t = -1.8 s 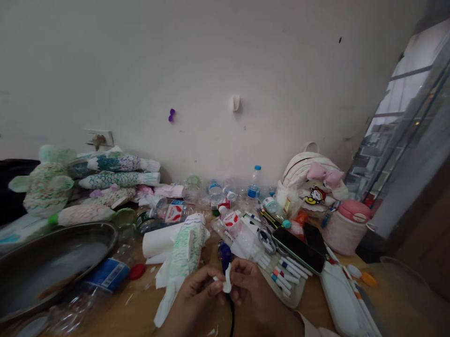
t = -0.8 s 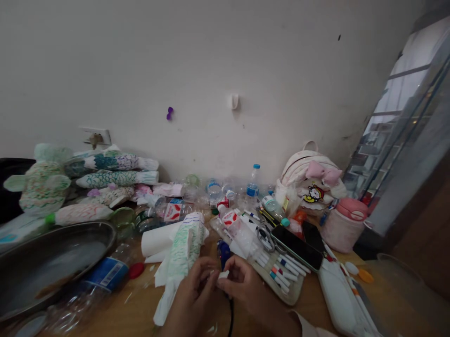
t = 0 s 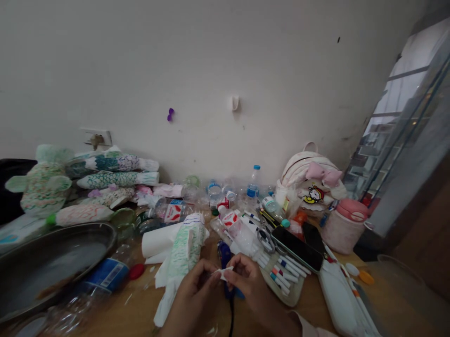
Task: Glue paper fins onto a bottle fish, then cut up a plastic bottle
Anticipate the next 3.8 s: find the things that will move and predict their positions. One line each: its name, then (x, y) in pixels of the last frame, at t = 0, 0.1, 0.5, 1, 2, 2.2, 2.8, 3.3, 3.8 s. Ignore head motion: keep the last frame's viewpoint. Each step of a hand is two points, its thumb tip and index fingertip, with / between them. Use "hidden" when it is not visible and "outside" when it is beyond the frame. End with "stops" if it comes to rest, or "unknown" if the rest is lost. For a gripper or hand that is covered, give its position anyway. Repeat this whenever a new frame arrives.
left hand: (223, 269)/(219, 281) (224, 271)/(219, 283) (223, 274)/(208, 280) (223, 271)/(217, 275) (231, 276)/(224, 297) (226, 276)/(229, 298) (226, 275)/(223, 291) (229, 272)/(227, 287) (226, 279)/(229, 290)
right hand: (225, 271)/(231, 272) (226, 270)/(231, 270) (225, 267)/(227, 275) (226, 271)/(229, 279) (224, 271)/(226, 278) (226, 272)/(227, 281) (226, 272)/(218, 267) (226, 272)/(219, 272) (227, 269)/(225, 276)

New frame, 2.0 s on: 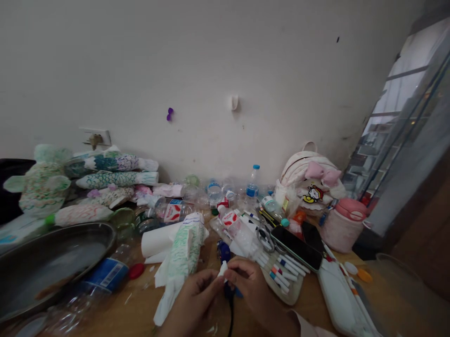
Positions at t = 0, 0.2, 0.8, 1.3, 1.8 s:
left hand: (230, 275)/(224, 296) (225, 275)/(229, 297) (226, 273)/(223, 290) (228, 270)/(226, 286) (225, 278)/(228, 289)
right hand: (224, 270)/(226, 277) (225, 271)/(227, 280) (225, 271)/(217, 266) (225, 271)/(218, 271) (226, 268)/(224, 275)

